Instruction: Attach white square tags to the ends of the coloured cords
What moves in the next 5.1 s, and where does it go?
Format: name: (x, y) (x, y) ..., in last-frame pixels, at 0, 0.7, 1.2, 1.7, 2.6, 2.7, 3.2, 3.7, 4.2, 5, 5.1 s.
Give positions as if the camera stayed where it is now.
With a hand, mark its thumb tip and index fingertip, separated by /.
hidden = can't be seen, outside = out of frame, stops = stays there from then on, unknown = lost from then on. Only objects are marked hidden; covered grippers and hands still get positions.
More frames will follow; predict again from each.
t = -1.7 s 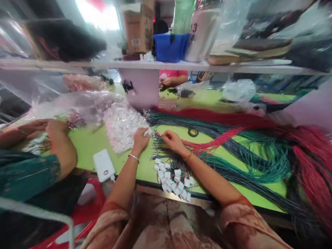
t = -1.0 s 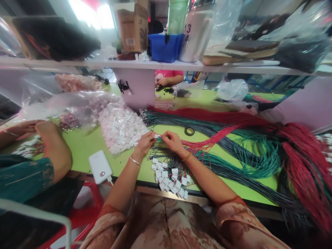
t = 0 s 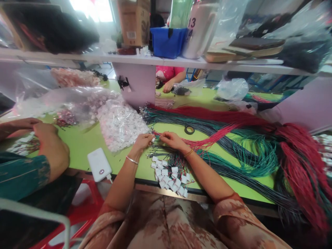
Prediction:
white square tag: (154, 139) (153, 142) (159, 137) (158, 135) (159, 135) (158, 135) (155, 139) (155, 138) (157, 135) stops
left hand: (157, 136)/(155, 140) (156, 140)/(153, 143) (162, 133)/(160, 136) (159, 133)/(156, 133) (159, 132)/(157, 133) (159, 132)/(157, 134) (158, 135)/(155, 137) (157, 135)/(155, 136) (158, 132)/(156, 134) (160, 133)/(158, 135) (161, 132)/(159, 136)
right hand: (160, 139)/(160, 142) (164, 138)/(164, 139) (169, 132)/(169, 134) (162, 131)/(163, 133) (161, 136)/(163, 139) (161, 136)/(163, 140) (167, 134)/(167, 135) (165, 132)/(165, 134) (161, 129)/(163, 131) (163, 137)/(164, 141) (163, 138)/(165, 141)

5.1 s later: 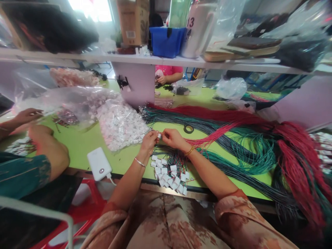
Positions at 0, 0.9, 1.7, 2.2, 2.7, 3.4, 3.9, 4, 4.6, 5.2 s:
left hand: (160, 131)/(159, 135) (143, 134)/(143, 134) (156, 133)/(154, 131) (157, 133)/(156, 132) (158, 135)/(156, 135) stops
right hand: (163, 137)/(165, 140) (162, 140)/(162, 142) (162, 133)/(164, 137) (160, 134)/(163, 139) (158, 136)/(161, 141) (165, 129)/(165, 131) (161, 133)/(164, 137) (162, 134)/(164, 138) (158, 136)/(161, 139) (166, 129)/(166, 130)

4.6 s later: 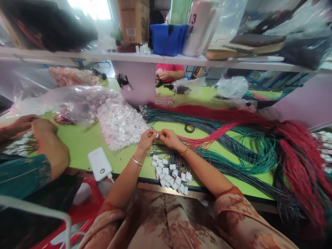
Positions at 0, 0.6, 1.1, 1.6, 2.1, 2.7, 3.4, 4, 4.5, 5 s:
white square tag: hidden hidden hidden hidden hidden hidden hidden hidden (144, 135) (150, 129)
left hand: (159, 133)/(156, 133) (157, 134)/(155, 134) (158, 134)/(156, 134) (158, 133)/(156, 132) (160, 134)/(158, 133) (159, 132)/(157, 134) (166, 141)/(166, 138) (165, 154)/(163, 155) (143, 139)/(146, 137) (151, 129)/(148, 127)
right hand: (159, 135)/(162, 139) (167, 128)/(166, 129) (171, 121)/(171, 122) (163, 127)/(164, 130) (162, 136)/(164, 137) (161, 136)/(163, 139) (171, 141)/(170, 139) (163, 144)/(163, 145) (164, 141)/(163, 142) (160, 139)/(160, 141)

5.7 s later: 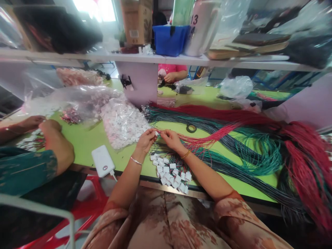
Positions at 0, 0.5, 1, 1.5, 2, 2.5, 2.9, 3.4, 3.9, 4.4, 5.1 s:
right hand: (160, 134)/(163, 138) (159, 137)/(162, 141) (167, 135)/(167, 136) (167, 135)/(167, 135) (163, 130)/(164, 132) (163, 135)/(165, 138) (164, 134)/(167, 138) (162, 137)/(164, 141) (164, 128)/(163, 130) (159, 128)/(160, 131) (163, 137)/(164, 140)

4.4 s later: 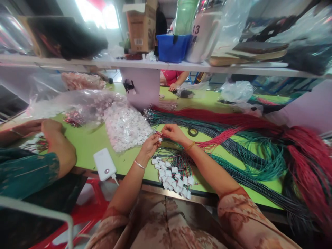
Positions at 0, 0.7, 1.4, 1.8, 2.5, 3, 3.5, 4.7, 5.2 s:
black tape roll: (192, 131) (192, 131) (192, 131) (190, 131) (174, 141) (169, 146) (167, 149) (173, 151) (174, 155)
left hand: (161, 138)/(159, 137) (164, 138)/(161, 139) (164, 141)/(162, 141) (169, 144)/(171, 146) (164, 142)/(165, 147) (166, 141)/(165, 144) (166, 142)/(166, 144) (166, 144)/(167, 144) (167, 146)/(167, 148)
right hand: (162, 131)/(163, 134) (165, 141)/(166, 143) (172, 145)/(172, 143) (185, 134)/(184, 134) (175, 144)/(176, 146) (169, 150)/(173, 151) (175, 143)/(174, 145) (172, 143)/(174, 149) (171, 147)/(174, 151)

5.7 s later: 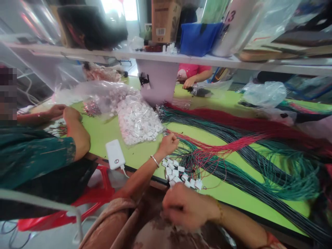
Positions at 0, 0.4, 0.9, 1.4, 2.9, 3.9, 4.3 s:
black tape roll: (200, 138) (208, 129) (214, 134) stops
left hand: (178, 142)/(176, 143) (186, 151)/(186, 155) (197, 170)/(196, 169) (182, 150)/(182, 149) (169, 132)/(168, 131) (166, 138)/(163, 139) (167, 137)/(164, 138)
right hand: (172, 198)/(175, 204) (207, 129)/(210, 124) (173, 146)/(173, 145) unknown

